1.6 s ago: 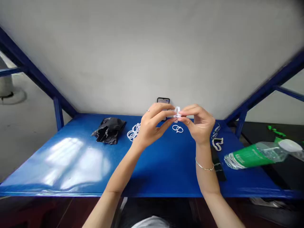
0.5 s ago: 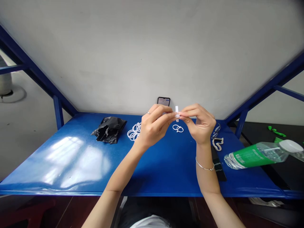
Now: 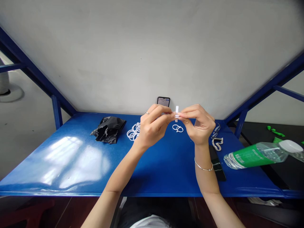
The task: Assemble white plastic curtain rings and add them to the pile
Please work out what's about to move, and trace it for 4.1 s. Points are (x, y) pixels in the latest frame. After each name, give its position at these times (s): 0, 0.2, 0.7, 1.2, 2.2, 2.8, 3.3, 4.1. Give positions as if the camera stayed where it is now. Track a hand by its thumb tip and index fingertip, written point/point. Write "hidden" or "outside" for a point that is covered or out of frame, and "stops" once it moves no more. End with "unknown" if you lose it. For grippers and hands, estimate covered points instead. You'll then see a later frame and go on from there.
white plastic curtain ring: (177, 114) (177, 114) (176, 114) (176, 114) (174, 114) (175, 115) (178, 119) (165, 121)
left hand: (176, 116)/(176, 119) (175, 116)/(176, 118) (176, 117)/(175, 119) (175, 118)/(176, 119) (176, 117)/(173, 120) (177, 118)/(176, 119) (185, 132)/(184, 109) (174, 129)/(175, 115)
right hand: (178, 115)/(177, 117) (178, 116)/(177, 117) (177, 116)/(176, 117) (177, 116)/(176, 118) (176, 116)/(174, 116) (177, 116)/(176, 116) (182, 119)/(183, 118) (173, 123)/(170, 122)

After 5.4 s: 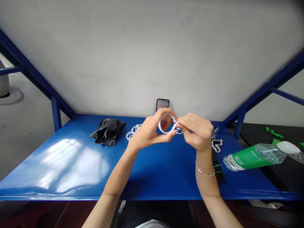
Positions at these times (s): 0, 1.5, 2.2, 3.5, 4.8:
white plastic curtain ring: (167, 124) (172, 117) stops
left hand: (177, 130)/(175, 117) (176, 126)/(180, 110) (176, 126)/(179, 112) (175, 123)/(179, 107) (173, 121)/(178, 117)
right hand: (175, 124)/(171, 125) (170, 120)/(169, 118) (171, 119)/(168, 119) (172, 121)/(172, 114) (175, 119)/(175, 117)

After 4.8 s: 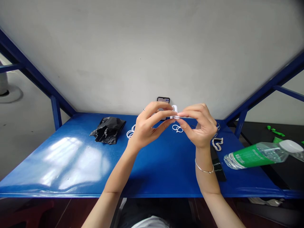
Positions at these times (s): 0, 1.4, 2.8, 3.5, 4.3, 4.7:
left hand: (174, 119)/(179, 115) (173, 116)/(174, 121) (171, 115)/(172, 121) (173, 117)/(176, 117) (173, 117)/(177, 117) (173, 117)/(179, 117)

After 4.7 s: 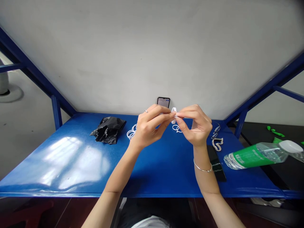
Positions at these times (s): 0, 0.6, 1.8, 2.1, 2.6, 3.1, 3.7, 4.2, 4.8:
white plastic curtain ring: (174, 115) (178, 118) (171, 113) (172, 116) (170, 113) (169, 115) (168, 117) stops
left hand: (173, 117)/(178, 117) (174, 114)/(175, 114) (179, 122)/(176, 105) (180, 123)/(177, 110) (176, 119)/(176, 105) (181, 124)/(181, 110) (182, 127)/(179, 114) (182, 126)/(179, 116) (182, 126)/(177, 117)
right hand: (176, 117)/(176, 116) (186, 115)/(182, 110) (177, 113)/(177, 110) (171, 117)/(170, 112) (169, 116)/(168, 113) (169, 115)/(167, 114) (170, 116)/(168, 118) stops

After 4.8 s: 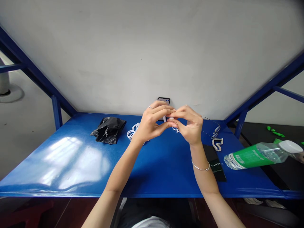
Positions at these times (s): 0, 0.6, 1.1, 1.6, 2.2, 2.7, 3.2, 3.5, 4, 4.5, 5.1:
white plastic curtain ring: (166, 118) (170, 115) (174, 116) (170, 120) (166, 110) (166, 111) (164, 117) (162, 121) (163, 124) (163, 121) (158, 112)
left hand: (181, 126)/(177, 117) (182, 125)/(179, 106) (175, 121)/(179, 119) (170, 110)/(176, 126) (176, 118)/(173, 102) (176, 120)/(172, 105) (177, 120)/(166, 115) (176, 127)/(163, 121) (176, 128)/(163, 123) (178, 126)/(160, 123) (167, 106)/(155, 122)
right hand: (169, 116)/(166, 119) (171, 114)/(171, 112) (177, 114)/(173, 111) (176, 120)/(173, 116) (175, 111)/(175, 112) (173, 115)/(174, 114) (173, 118)/(170, 120) (171, 121)/(169, 124) (172, 122)/(168, 125) (170, 122)/(168, 121) (198, 130)/(193, 122)

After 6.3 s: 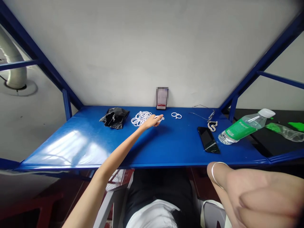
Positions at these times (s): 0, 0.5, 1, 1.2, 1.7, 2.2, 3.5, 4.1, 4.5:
white plastic curtain ring: (159, 118) (160, 122) (161, 119) (162, 118) (161, 120) (160, 121) (160, 125) (161, 125) (163, 127)
left hand: (164, 114)/(158, 125) (163, 117)/(160, 130) (166, 122)/(163, 116) (165, 122)/(163, 115) (165, 123)/(164, 118) (165, 123)/(164, 118) (164, 128)/(162, 122) (165, 129)/(163, 123) (166, 132)/(165, 125)

